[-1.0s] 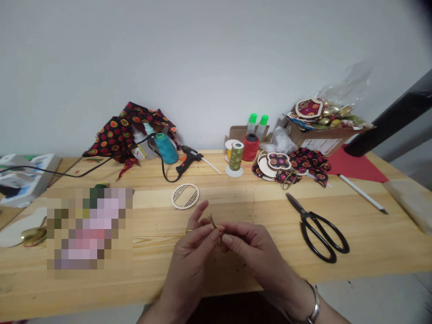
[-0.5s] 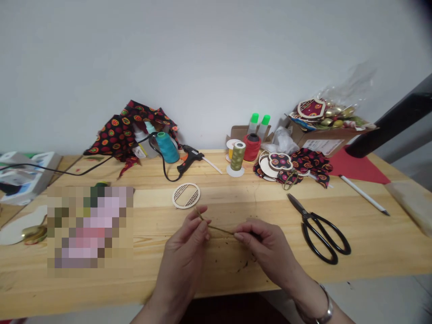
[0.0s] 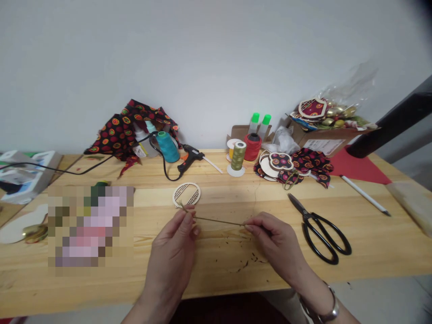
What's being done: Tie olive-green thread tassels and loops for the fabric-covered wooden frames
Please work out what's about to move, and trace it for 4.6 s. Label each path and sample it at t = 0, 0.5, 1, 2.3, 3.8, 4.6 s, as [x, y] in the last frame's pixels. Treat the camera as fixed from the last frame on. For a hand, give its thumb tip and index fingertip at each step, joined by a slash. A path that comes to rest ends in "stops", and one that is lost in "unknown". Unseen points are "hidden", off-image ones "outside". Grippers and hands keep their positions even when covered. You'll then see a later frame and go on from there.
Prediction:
olive-green thread bundle: [219, 221] [226, 222] [229, 232] [230, 237] [224, 230] [227, 237]
black-handled scissors: [315, 226] [315, 226] [315, 226] [315, 226] [270, 263] [258, 263]
left hand: [192, 212]/[193, 209] [178, 207]/[173, 199] [225, 245]/[235, 220] [233, 242]/[244, 239] [223, 230]/[227, 236] [230, 239]/[242, 235]
right hand: [249, 224]/[244, 228] [253, 221]/[250, 227] [239, 244]/[230, 254] [241, 229]/[240, 236] [285, 292]/[267, 275] [266, 287]/[255, 294]

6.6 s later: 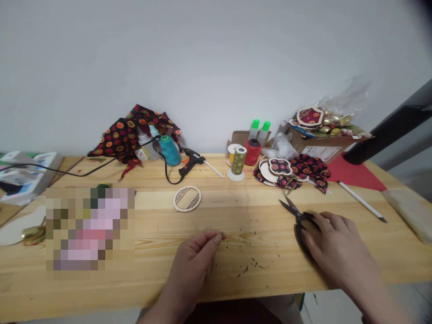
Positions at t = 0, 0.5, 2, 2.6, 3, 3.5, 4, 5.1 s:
olive-green thread bundle: [223, 237] [223, 238] [223, 240] [223, 242] [228, 241] [233, 246] [237, 245] [242, 241]
left hand: [222, 234]/[226, 240] [221, 237]/[226, 245] [222, 233]/[226, 240] [223, 233]/[222, 246] [226, 237]/[229, 249] [237, 248]/[246, 248] [235, 244]/[239, 261] [241, 242]/[254, 241]
right hand: [303, 226]/[306, 217] [248, 230]/[243, 234] [234, 255]/[227, 261] [232, 256]/[226, 264] [237, 247]/[233, 236] [232, 250]/[230, 247] [239, 242]/[242, 250] [245, 235]/[247, 248]

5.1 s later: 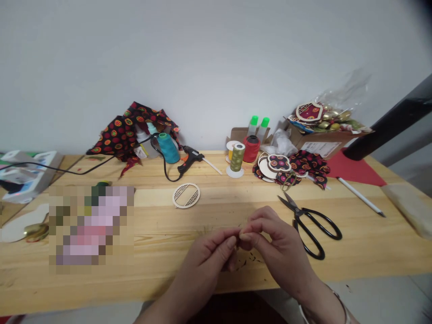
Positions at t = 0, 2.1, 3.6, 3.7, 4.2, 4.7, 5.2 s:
olive-green thread bundle: [239, 236] hidden [215, 228] [217, 229] [226, 233] [235, 231] [254, 216]
right hand: [242, 230]/[244, 242] [267, 109]/[271, 106] [261, 208]/[249, 209] [249, 211]/[252, 229] [226, 234]/[222, 229] [243, 214]/[248, 222] [300, 175]/[301, 177]

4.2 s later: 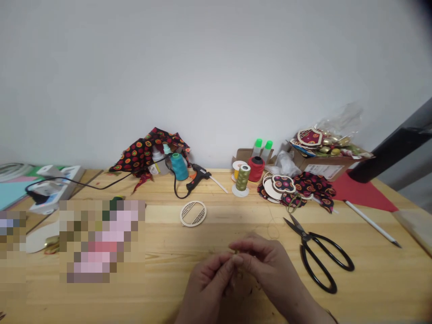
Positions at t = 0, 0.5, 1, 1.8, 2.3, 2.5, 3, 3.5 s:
olive-green thread bundle: [234, 256] [243, 253] [262, 239] [238, 266] [229, 263] [225, 267] [224, 277] [223, 282]
left hand: [237, 258]/[239, 276] [241, 261]/[237, 286] [240, 258]/[238, 277] [238, 262]/[245, 294] [233, 253]/[232, 271] [228, 247]/[231, 255] [221, 238]/[224, 243] [221, 237]/[223, 241]
right hand: [234, 256]/[230, 250] [251, 236]/[256, 245] [304, 201]/[305, 203] [246, 276]/[237, 290] outside outside outside outside

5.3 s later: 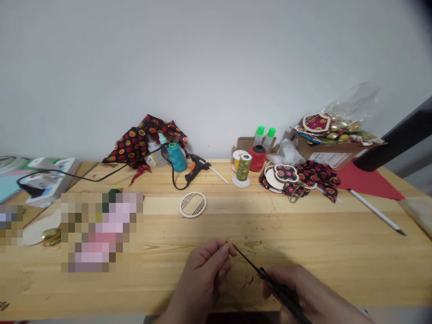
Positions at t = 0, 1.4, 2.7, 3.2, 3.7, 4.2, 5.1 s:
black-handled scissors: hidden [285, 270] [329, 241] stops
left hand: [231, 243]/[233, 254] [232, 246]/[235, 257] [224, 235]/[222, 247] [226, 237]/[227, 249] [232, 245]/[234, 258] [234, 248]/[232, 273] [232, 246]/[238, 237]

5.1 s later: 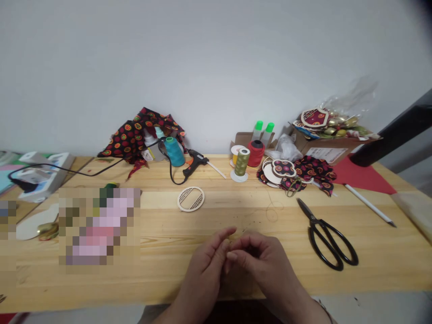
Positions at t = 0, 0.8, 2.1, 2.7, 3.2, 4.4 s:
olive-green thread bundle: [229, 243] [230, 242] [233, 243] [237, 241] [228, 238] [221, 232]
left hand: [230, 238]/[235, 230] [229, 242]/[234, 224] [234, 244]/[236, 221] [239, 250]/[246, 258] [239, 253]/[246, 257] [207, 220]/[207, 224]
right hand: [228, 252]/[229, 259] [230, 245]/[236, 254] [236, 243]/[241, 250] [241, 238]/[245, 244] [235, 241]/[238, 246] [240, 238]/[238, 249]

